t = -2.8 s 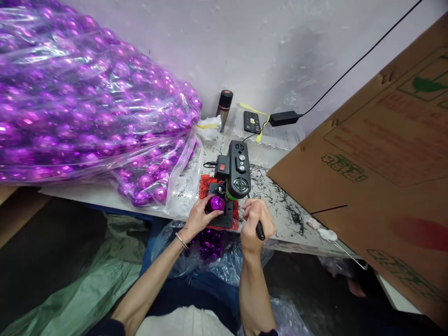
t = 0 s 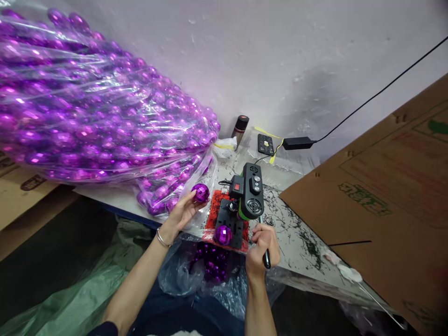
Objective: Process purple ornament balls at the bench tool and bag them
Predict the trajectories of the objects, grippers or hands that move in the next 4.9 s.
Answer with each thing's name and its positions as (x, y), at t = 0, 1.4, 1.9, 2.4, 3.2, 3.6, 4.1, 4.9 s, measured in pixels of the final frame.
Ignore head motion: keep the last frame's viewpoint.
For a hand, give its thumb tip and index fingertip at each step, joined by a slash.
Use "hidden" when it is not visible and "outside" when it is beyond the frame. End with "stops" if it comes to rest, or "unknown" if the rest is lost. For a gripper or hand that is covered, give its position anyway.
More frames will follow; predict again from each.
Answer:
purple ornament ball: (201, 193) (227, 221) (232, 224) (233, 224) (233, 223) (227, 238) hidden hidden
left hand: (198, 191)/(200, 190) (231, 229)/(224, 213) (236, 233)/(232, 217) (238, 234)/(231, 217) (238, 233)/(234, 215) (226, 241)/(223, 218) (187, 180)/(187, 171) (205, 198)/(202, 192)
right hand: (266, 232)/(251, 244) (263, 233)/(250, 243) (263, 234)/(249, 243) (258, 239)/(244, 243) unknown

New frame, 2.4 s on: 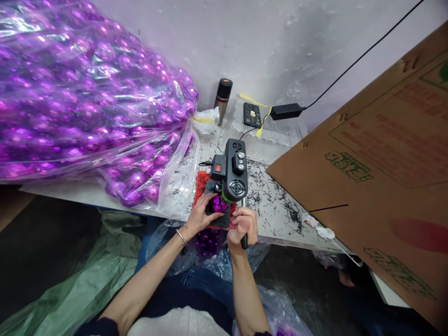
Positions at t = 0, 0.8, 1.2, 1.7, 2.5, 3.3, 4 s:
purple ornament ball: (220, 204) (221, 203) (215, 219) hidden hidden hidden hidden
purple ornament ball: hidden hidden hidden hidden (180, 180) (207, 198) (218, 209)
black drill press lever: (244, 235) (250, 234) (254, 234) (250, 235) (248, 235) (260, 228) (258, 231)
left hand: (225, 214)/(218, 197) (226, 212)/(221, 195) (214, 222)/(210, 200) (167, 164)/(166, 153) (189, 181)/(186, 175) (210, 195)/(207, 185) (221, 213)/(218, 196)

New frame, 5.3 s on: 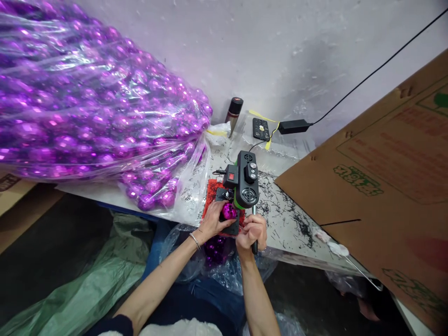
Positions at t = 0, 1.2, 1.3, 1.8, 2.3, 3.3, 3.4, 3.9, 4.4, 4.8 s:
purple ornament ball: (229, 212) (209, 254) hidden hidden hidden hidden hidden hidden hidden hidden
purple ornament ball: hidden hidden hidden (181, 181) (204, 203) (231, 210) stops
black drill press lever: (255, 241) (260, 242) (259, 242) (258, 241) (260, 241) (266, 240) (264, 241) (255, 242) stops
left hand: (235, 221)/(230, 203) (194, 201)/(195, 191) (183, 192)/(185, 185) (185, 183)/(178, 172) (201, 199)/(203, 200) (234, 220)/(227, 202) stops
right hand: (255, 228)/(242, 232) (261, 221)/(245, 230) (260, 221)/(245, 230) (258, 223)/(243, 230) (259, 222)/(245, 230) (264, 218)/(249, 230) (262, 221)/(246, 230) (256, 229)/(241, 231) stops

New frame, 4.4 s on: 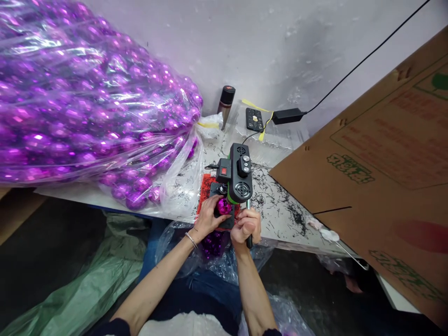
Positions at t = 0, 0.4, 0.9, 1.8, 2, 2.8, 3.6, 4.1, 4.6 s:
purple ornament ball: (224, 206) (223, 207) (204, 247) hidden hidden hidden hidden hidden hidden
purple ornament ball: hidden hidden hidden (189, 159) (192, 178) (217, 204) (224, 204) stops
black drill press lever: (249, 235) (250, 233) (254, 234) (252, 235) (258, 234) (260, 234) (260, 234) (260, 234) (250, 236)
left hand: (229, 215)/(223, 197) (231, 214)/(224, 196) (207, 195)/(204, 181) (195, 159)/(191, 152) (189, 175)/(193, 175) (223, 213)/(216, 197) (228, 216)/(224, 196) stops
right hand: (250, 224)/(235, 226) (252, 221)/(238, 226) (256, 216)/(240, 225) (253, 217)/(239, 225) (258, 213)/(242, 224) (259, 210)/(243, 223) (259, 212)/(244, 223) (259, 213)/(243, 225) (250, 221)/(236, 226)

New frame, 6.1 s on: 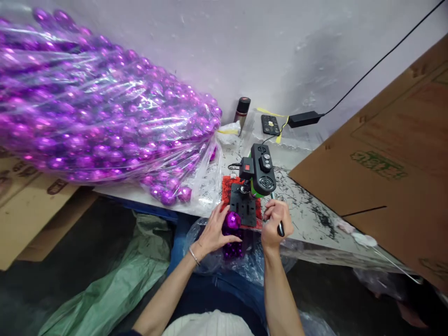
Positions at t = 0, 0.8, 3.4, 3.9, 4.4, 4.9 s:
black drill press lever: (279, 225) (279, 225) (286, 213) stops
open clear bag of purple balls: (181, 179) (175, 177) (192, 168) stops
large tied bag of purple balls: (104, 107) (104, 107) (81, 104) (84, 103) (96, 100) (148, 122)
left hand: (237, 231)/(230, 205) (184, 196)/(181, 185) (122, 182)/(100, 186) (142, 137)/(129, 133) (152, 136)/(138, 129) (155, 150)/(145, 132)
right hand: (281, 205)/(266, 216) (278, 207)/(262, 217) (172, 176)/(185, 167) unknown

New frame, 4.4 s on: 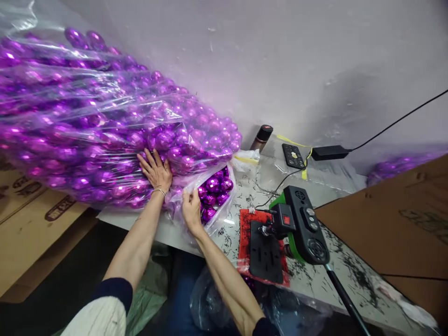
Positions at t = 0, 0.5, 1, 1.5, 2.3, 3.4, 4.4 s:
purple ornament ball: hidden hidden hidden (233, 229) (258, 244) (266, 250) (266, 251)
black drill press lever: (348, 302) (348, 302) (348, 302) (348, 302) (348, 302) (334, 315) (312, 305)
large tied bag of purple balls: (115, 123) (168, 151) stops
left hand: (167, 160)/(153, 151) (172, 180)/(163, 159) (232, 187)/(238, 186) (233, 226)/(229, 219) (264, 254)/(253, 234) (272, 262)/(263, 239) (275, 262)/(265, 239)
right hand: (184, 189)/(182, 189) (189, 238)/(188, 221) (216, 300)/(207, 281) (252, 322)/(240, 307) (285, 321)/(274, 306) (326, 301)/(306, 299) (311, 297)/(293, 295)

